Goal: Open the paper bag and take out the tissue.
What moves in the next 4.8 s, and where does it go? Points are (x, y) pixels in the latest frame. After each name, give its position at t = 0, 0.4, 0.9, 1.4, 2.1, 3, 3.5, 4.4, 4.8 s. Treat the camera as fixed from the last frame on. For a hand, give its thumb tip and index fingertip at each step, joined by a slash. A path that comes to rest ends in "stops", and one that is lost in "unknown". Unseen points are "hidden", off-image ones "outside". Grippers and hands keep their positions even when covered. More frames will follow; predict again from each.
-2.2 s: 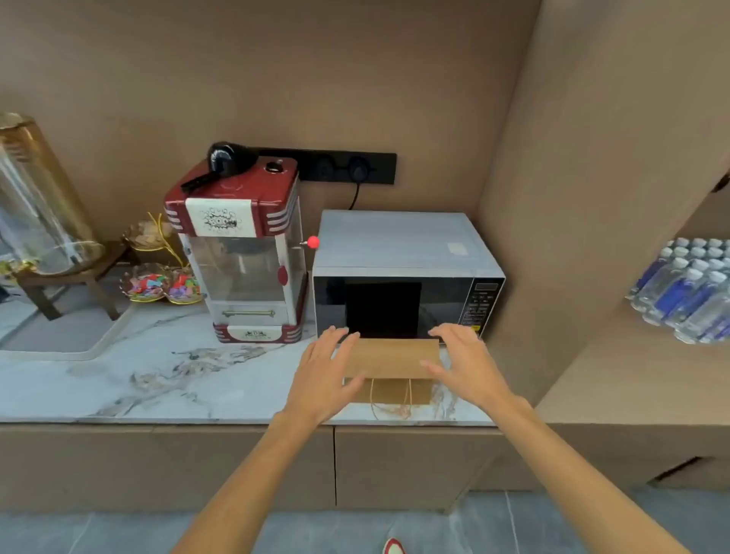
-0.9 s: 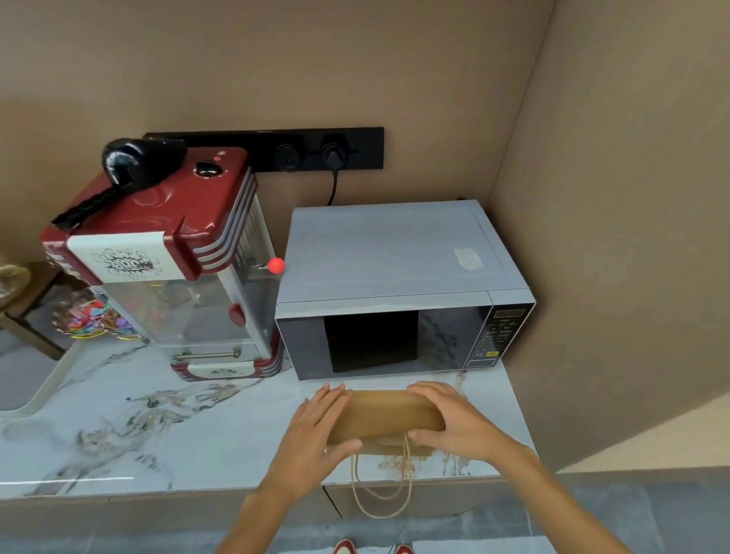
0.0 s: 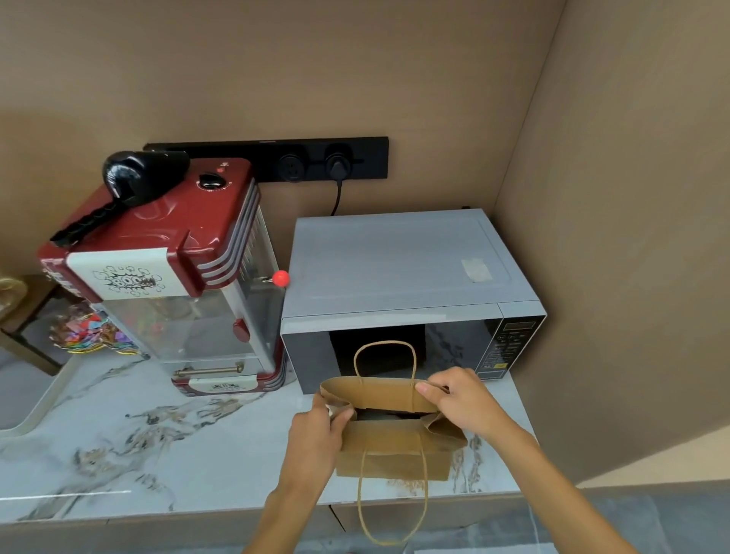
brown paper bag: (390, 432) (390, 425) (380, 424) (396, 433) (406, 424) (396, 401) (384, 400) (395, 406) (399, 409)
white tissue: hidden (377, 420) (377, 420) (377, 420) (381, 436) (381, 413) (379, 415) (378, 403) (396, 368)
left hand: (346, 406)/(333, 401) (335, 401)/(341, 409) (341, 401)/(348, 408) (340, 409)/(348, 415) (331, 419)/(338, 389) (334, 415)/(341, 377) (361, 414)/(346, 368) (363, 408)/(350, 364) (371, 396)/(350, 354)
right hand: (417, 384)/(450, 401) (425, 402)/(441, 393) (392, 410)/(417, 429) (408, 420)/(405, 418) (409, 473)/(388, 405) (410, 427)/(421, 429) (410, 429)/(417, 434) (390, 419)/(398, 414) (411, 374)/(416, 383)

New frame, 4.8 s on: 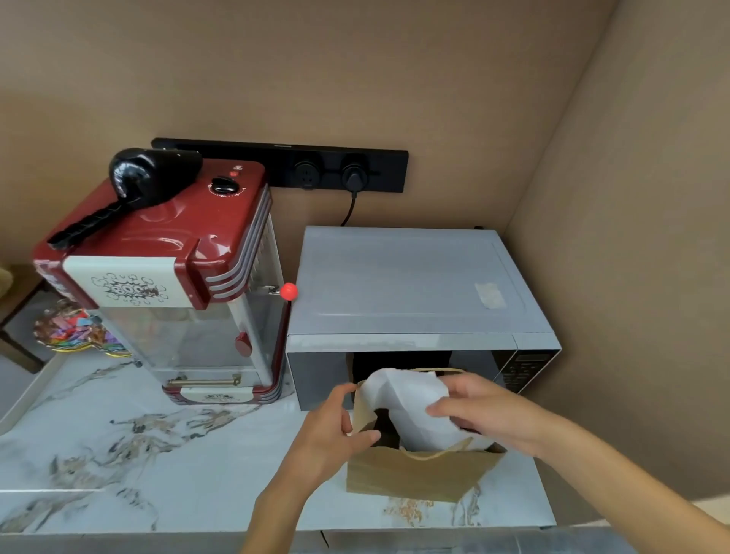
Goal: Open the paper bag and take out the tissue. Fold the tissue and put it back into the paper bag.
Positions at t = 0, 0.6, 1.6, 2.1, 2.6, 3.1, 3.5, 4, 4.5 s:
brown paper bag: (420, 455) (471, 395) stops
white tissue: (417, 409) (493, 327) (527, 275) (505, 352) (463, 308) (491, 261) (480, 254) (491, 232) (495, 245)
left hand: (380, 427)/(358, 378) (404, 318)/(413, 312) (453, 245)/(491, 240) (451, 313)/(466, 301) (392, 229)/(438, 252) (407, 251)/(428, 258) (393, 230)/(418, 246) (391, 216)/(410, 208) (371, 229)/(391, 227)
right hand: (426, 410)/(429, 417) (526, 290)/(483, 267) (504, 210)/(451, 258) (450, 289)/(464, 230) (486, 260)/(459, 247) (515, 241)/(504, 220) (513, 254)/(508, 238) (535, 242)/(530, 231) (550, 239)/(552, 243)

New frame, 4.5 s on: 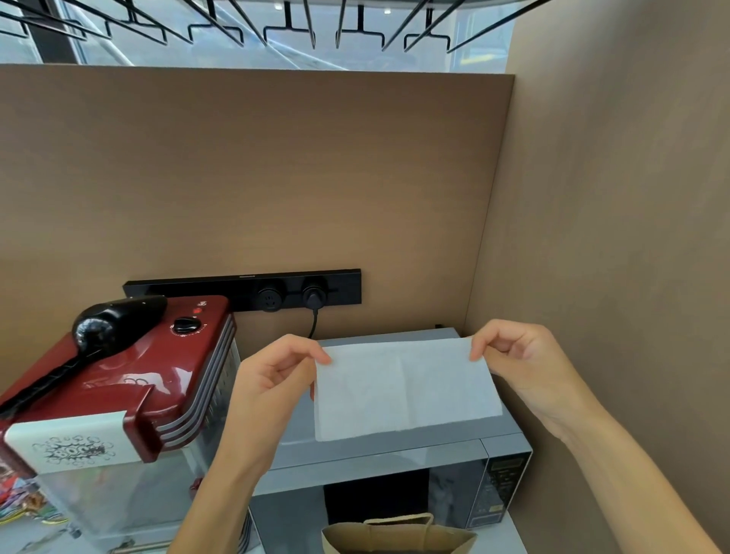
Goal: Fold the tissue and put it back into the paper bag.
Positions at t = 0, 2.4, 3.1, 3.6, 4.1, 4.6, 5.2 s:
white tissue: (405, 386) (418, 425) (412, 362) (408, 361) (406, 356) (414, 382) (409, 381)
left hand: (313, 365)/(327, 366) (428, 376)/(441, 373) (389, 339)/(404, 330) (383, 342)/(399, 330) (376, 352)/(399, 340) (352, 352)/(371, 357) (359, 348)/(373, 357)
right hand: (476, 354)/(472, 363) (401, 369)/(394, 362) (414, 340)/(403, 327) (426, 344)/(418, 343) (437, 346)/(429, 337) (446, 348)/(438, 348) (455, 313)/(436, 309)

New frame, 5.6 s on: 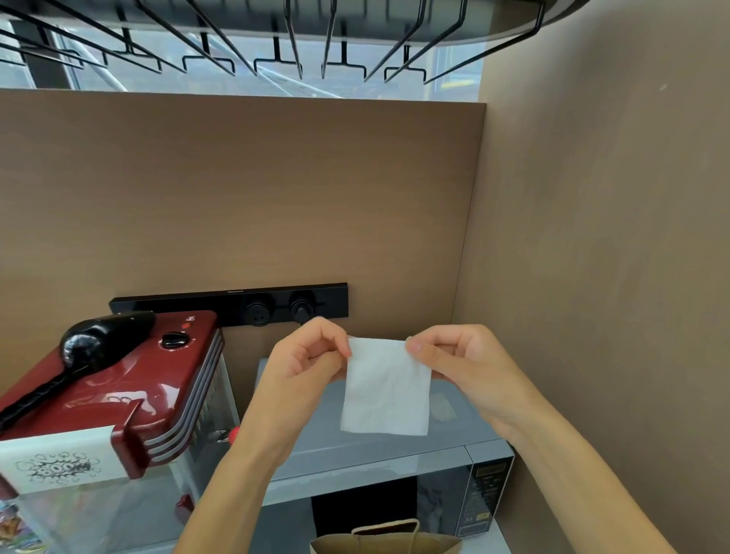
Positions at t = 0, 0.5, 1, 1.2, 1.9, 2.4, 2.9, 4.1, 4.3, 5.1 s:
brown paper bag: (386, 544) (386, 544) (386, 544) (386, 544) (386, 544) (386, 544) (386, 544) (386, 544) (386, 544) outside
white tissue: (387, 386) (377, 394) (373, 388) (382, 389) (387, 372) (390, 381) (397, 401) (460, 533) (452, 537) outside
left hand: (340, 356)/(352, 355) (374, 347)/(373, 353) (363, 343)/(364, 339) (373, 342)/(373, 342) (374, 331)/(385, 340) (368, 339)/(384, 338) (372, 355)/(385, 362) (334, 537)/(342, 534) (335, 540)/(339, 539) outside/(328, 521)
right hand: (405, 341)/(398, 355) (391, 348)/(386, 347) (413, 322)/(410, 335) (386, 335)/(380, 343) (391, 328)/(387, 351) (418, 334)/(403, 373) (381, 374)/(366, 371) (463, 500)/(451, 493) (465, 503)/(457, 502) (431, 545)/(424, 550)

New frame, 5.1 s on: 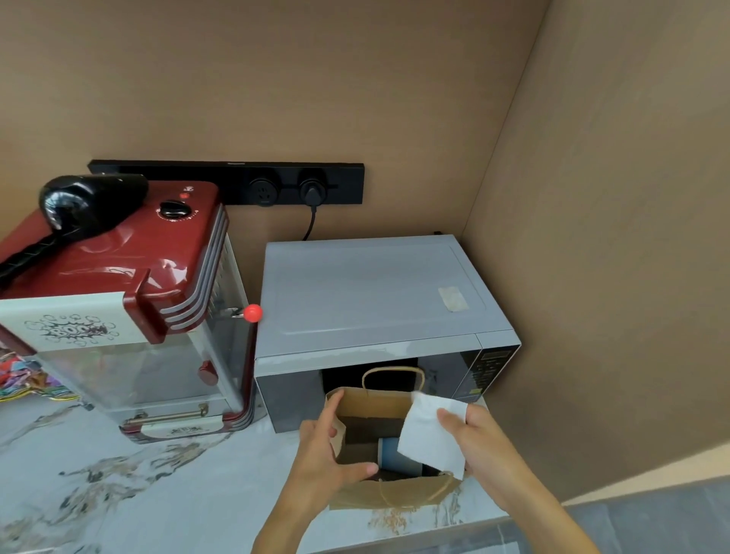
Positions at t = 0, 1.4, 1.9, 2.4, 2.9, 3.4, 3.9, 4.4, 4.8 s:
brown paper bag: (394, 455) (364, 439) (387, 432) (396, 442) (390, 446) stops
white tissue: (433, 433) (359, 472) (357, 472) (354, 472) (367, 462) stops
left hand: (378, 466)/(345, 388) (377, 492)/(326, 397) (377, 489)/(328, 397) (377, 488)/(330, 396) (385, 485)/(339, 396) (387, 483)/(338, 396) stops
right hand: (442, 410)/(434, 414) (354, 461)/(344, 448) unknown

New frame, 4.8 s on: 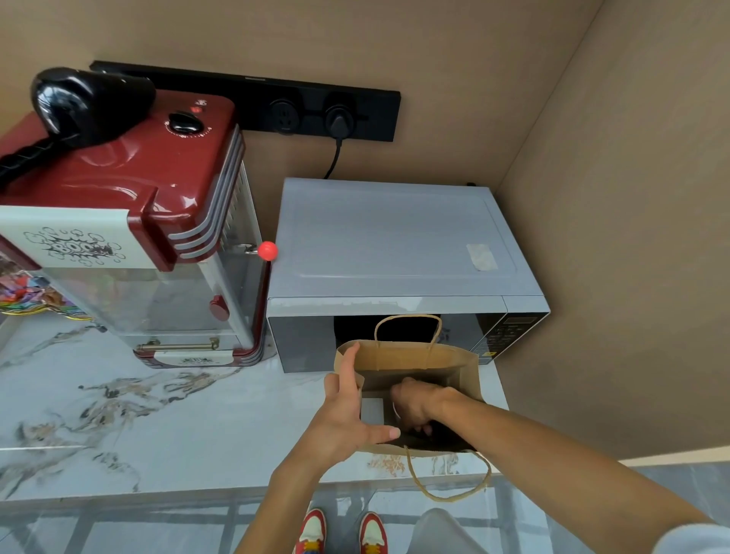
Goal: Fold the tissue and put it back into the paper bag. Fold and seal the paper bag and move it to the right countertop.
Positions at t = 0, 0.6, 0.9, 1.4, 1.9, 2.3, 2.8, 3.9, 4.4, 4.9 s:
brown paper bag: (412, 401) (410, 400) (409, 399) (416, 404) (414, 405) (410, 416) (411, 420) (401, 429) (398, 430) (391, 429)
blue and white paper cup: (399, 410) (401, 413) (407, 409) (419, 399) (419, 399) (419, 399) hidden hidden hidden hidden
left hand: (399, 432)/(356, 344) (399, 430)/(360, 340) (397, 422)/(367, 341) (372, 377)/(367, 345) (326, 354)/(341, 369) (334, 353)/(356, 367) (346, 353)/(353, 379) (353, 412)/(360, 401) (377, 400)/(384, 398) (358, 403)/(369, 393)
right hand: (413, 420)/(409, 419) (393, 418)/(396, 404) (393, 404)/(407, 412) (493, 354)/(472, 369) (502, 354)/(478, 371) (470, 369)/(462, 379) (465, 387)/(461, 390) (446, 413)/(440, 399) (403, 402)/(390, 410) (425, 412)/(407, 404)

